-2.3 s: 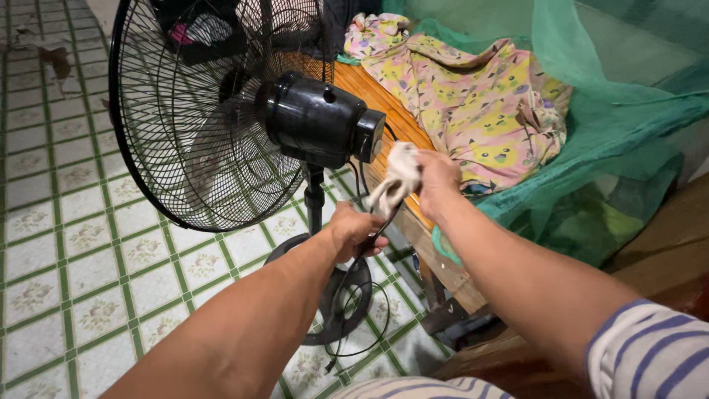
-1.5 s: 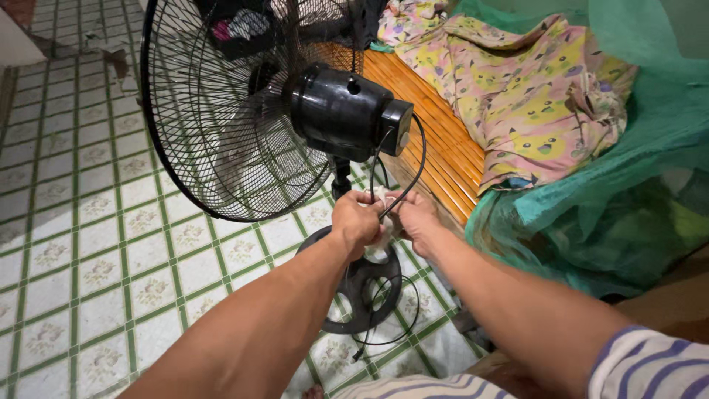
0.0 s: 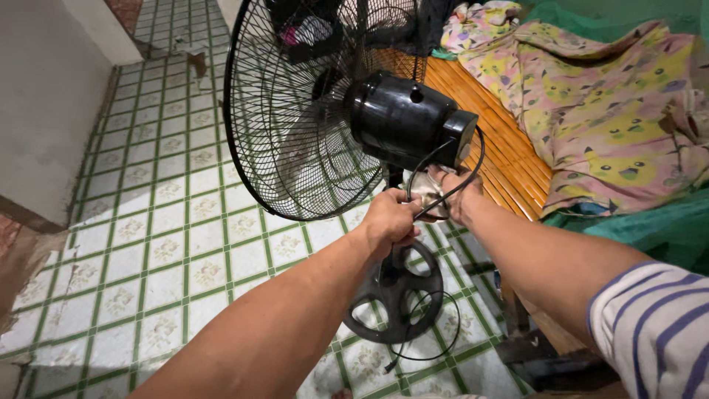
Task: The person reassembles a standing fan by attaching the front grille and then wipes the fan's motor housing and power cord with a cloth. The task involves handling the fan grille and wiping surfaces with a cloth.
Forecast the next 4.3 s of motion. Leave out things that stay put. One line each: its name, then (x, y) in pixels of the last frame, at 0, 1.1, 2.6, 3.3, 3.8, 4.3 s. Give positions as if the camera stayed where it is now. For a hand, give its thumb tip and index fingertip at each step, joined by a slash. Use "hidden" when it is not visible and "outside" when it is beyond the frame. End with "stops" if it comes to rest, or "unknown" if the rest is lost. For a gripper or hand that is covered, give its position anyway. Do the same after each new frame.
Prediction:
beige cloth: (428, 193) (449, 233) (467, 231) (479, 225) (485, 196) (475, 240)
black power cord: (417, 216) (421, 218) (436, 236) (457, 227) (456, 225) (464, 222)
left hand: (419, 200)/(420, 201) (424, 196)/(425, 206) (452, 211)/(447, 220) (467, 205)/(458, 214) (470, 204)/(466, 215) (472, 200)/(460, 212)
right hand: (431, 165)/(436, 169) (454, 207)/(433, 215) (476, 215)/(451, 228) (481, 219)/(468, 223) (489, 186)/(479, 190) (489, 213)/(473, 213)

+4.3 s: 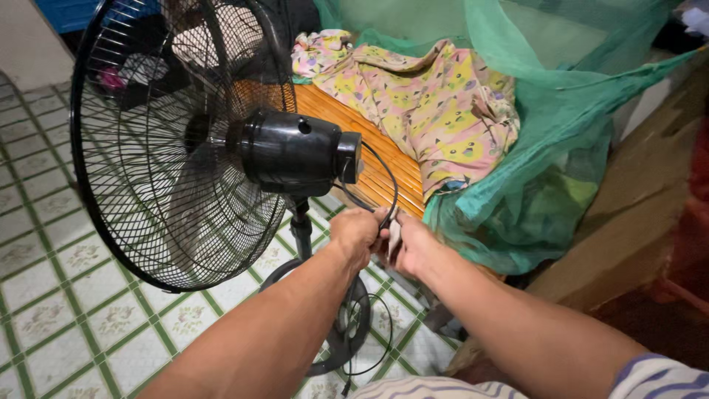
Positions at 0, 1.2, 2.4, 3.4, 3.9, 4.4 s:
beige cloth: (394, 237) (393, 196) (448, 196) (521, 202) (508, 202) (493, 200)
black power cord: (383, 225) (385, 243) (461, 236) (529, 248) (504, 237) (497, 233)
left hand: (385, 204)/(380, 219) (398, 211)/(403, 216) (411, 169)/(422, 177) (485, 176)/(496, 183) (483, 172)/(491, 176) (462, 169)/(475, 172)
right hand: (397, 211)/(386, 215) (398, 188)/(388, 205) (473, 172)/(444, 186) (552, 184)/(515, 192) (519, 187)/(502, 182) (509, 178)/(483, 185)

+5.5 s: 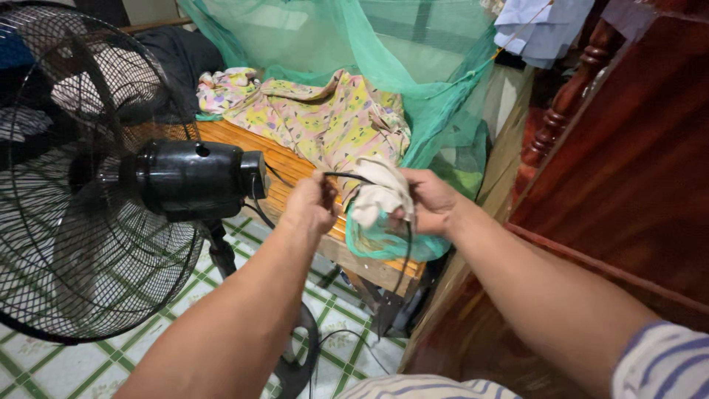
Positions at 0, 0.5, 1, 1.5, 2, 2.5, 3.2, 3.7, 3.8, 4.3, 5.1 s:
beige cloth: (380, 192) (378, 196) (374, 197) (373, 196) (385, 207) (370, 213) (364, 236) (402, 240) (407, 237) (419, 229) (394, 238)
black power cord: (382, 188) (404, 210) (384, 200) (376, 193) (358, 191) (342, 199) (346, 218) (371, 218) (378, 213) (387, 210) (395, 314)
left hand: (319, 170)/(325, 178) (346, 178)/(358, 185) (325, 174)/(332, 187) (309, 182)/(319, 193) (292, 190)/(298, 203) (295, 190)/(302, 199) (320, 198)/(326, 214) (300, 198)/(311, 211) (310, 198)/(322, 211) (382, 214)/(400, 230) (409, 261)/(417, 277)
right hand: (391, 169)/(377, 181) (390, 176)/(374, 187) (388, 178)/(371, 186) (381, 175)/(363, 181) (396, 186)/(378, 195) (379, 190)/(359, 200) (374, 213)/(352, 221) (411, 214)/(393, 224) (424, 218)/(402, 225) (435, 212)/(415, 218) (425, 211)/(393, 222)

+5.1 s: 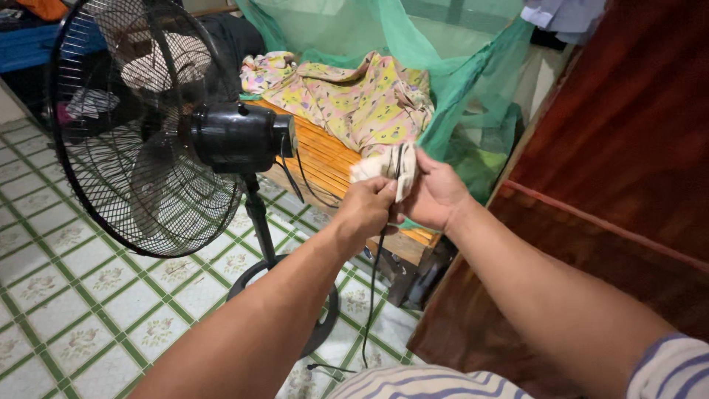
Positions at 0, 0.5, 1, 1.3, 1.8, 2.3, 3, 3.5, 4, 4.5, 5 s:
beige cloth: (388, 168) (403, 163) (396, 161) (389, 172) (383, 154) (373, 156) (398, 155) (395, 181) (383, 187) (387, 185) (396, 221)
black power cord: (384, 227) (390, 212) (386, 206) (378, 219) (368, 218) (346, 210) (338, 212) (341, 226) (347, 228) (344, 225) (332, 241)
left hand: (397, 183)/(403, 196) (399, 202)/(409, 218) (395, 198)/(405, 214) (390, 193)/(396, 209) (387, 177)/(388, 187) (361, 164)/(362, 176) (337, 172)/(343, 182) (367, 168)/(365, 189) (370, 181)/(368, 190) (358, 189)/(360, 194) (351, 192)/(344, 186)
right hand: (415, 147)/(387, 154) (424, 136)/(404, 142) (413, 135)/(390, 138) (396, 141)/(382, 147) (406, 129)/(381, 133) (384, 144)/(371, 141) (398, 150)/(392, 150) (411, 152)/(399, 159) (399, 143)/(392, 170) (418, 154)/(404, 163) (415, 152)/(408, 161)

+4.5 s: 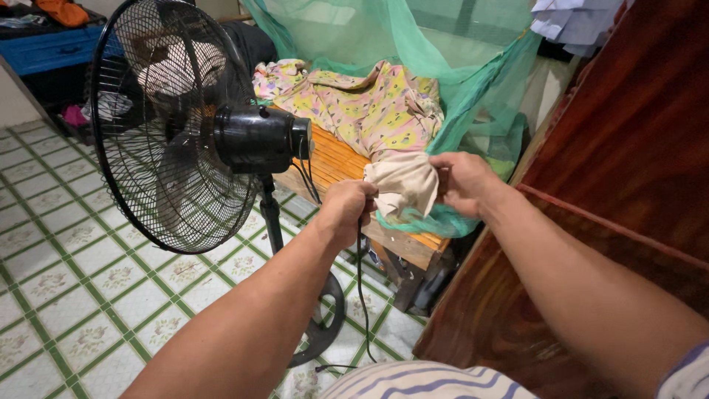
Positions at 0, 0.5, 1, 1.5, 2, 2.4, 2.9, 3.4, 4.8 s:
beige cloth: (402, 184) (411, 218) (410, 236) (390, 213) (406, 199) (376, 212) (403, 213) (410, 226) (374, 209)
black power cord: (360, 222) (348, 237) (374, 219) (361, 219) (351, 231) (382, 287) (355, 262) (375, 223) (350, 237)
left hand: (374, 188)/(376, 192) (367, 190)/(360, 185) (406, 191)/(414, 178) (383, 170)/(383, 184) (367, 184)/(372, 190) (369, 159)/(388, 161) (349, 187)/(363, 182) (385, 185)/(389, 173) (375, 193)/(374, 198)
right hand: (432, 155)/(419, 163) (430, 152)/(422, 162) (418, 148)/(410, 152) (424, 192)/(418, 189) (440, 163)/(432, 148) (430, 176)/(430, 173) (439, 162)/(429, 160) (438, 167)/(417, 172) (382, 181)/(362, 184)

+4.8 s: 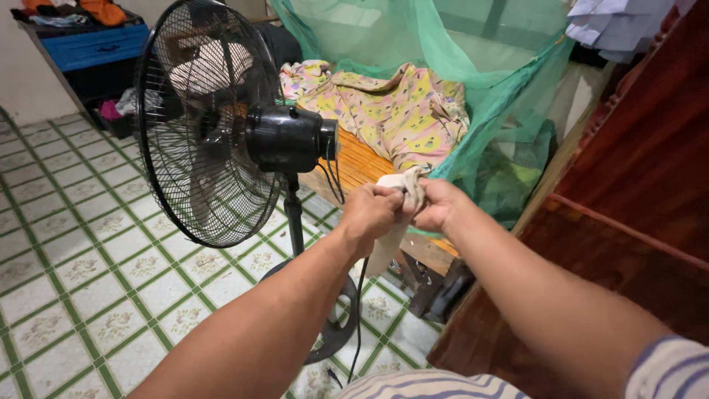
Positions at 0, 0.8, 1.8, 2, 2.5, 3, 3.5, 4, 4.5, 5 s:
beige cloth: (399, 208) (418, 166) (405, 194) (408, 209) (437, 227) (433, 223) (433, 219) (430, 217) (428, 215) (439, 222)
black power cord: (374, 235) (397, 201) (416, 188) (416, 201) (428, 175) (415, 171) (409, 173) (409, 174) (402, 169) (402, 175)
left hand: (403, 192)/(402, 198) (390, 205)/(391, 207) (375, 159)/(381, 175) (395, 151)/(399, 166) (391, 148)/(401, 153) (382, 152)/(387, 156) (370, 155)/(375, 159) (398, 158)/(405, 166) (380, 150)/(383, 159) (366, 155)/(372, 163)
right hand: (407, 181)/(387, 183) (438, 149)/(424, 141) (416, 153)/(396, 155) (411, 171)/(388, 178) (442, 176)/(420, 182) (438, 178)/(418, 184) (436, 178)/(421, 186) (433, 177)/(415, 184) (430, 174)/(414, 184) (442, 185)/(428, 192)

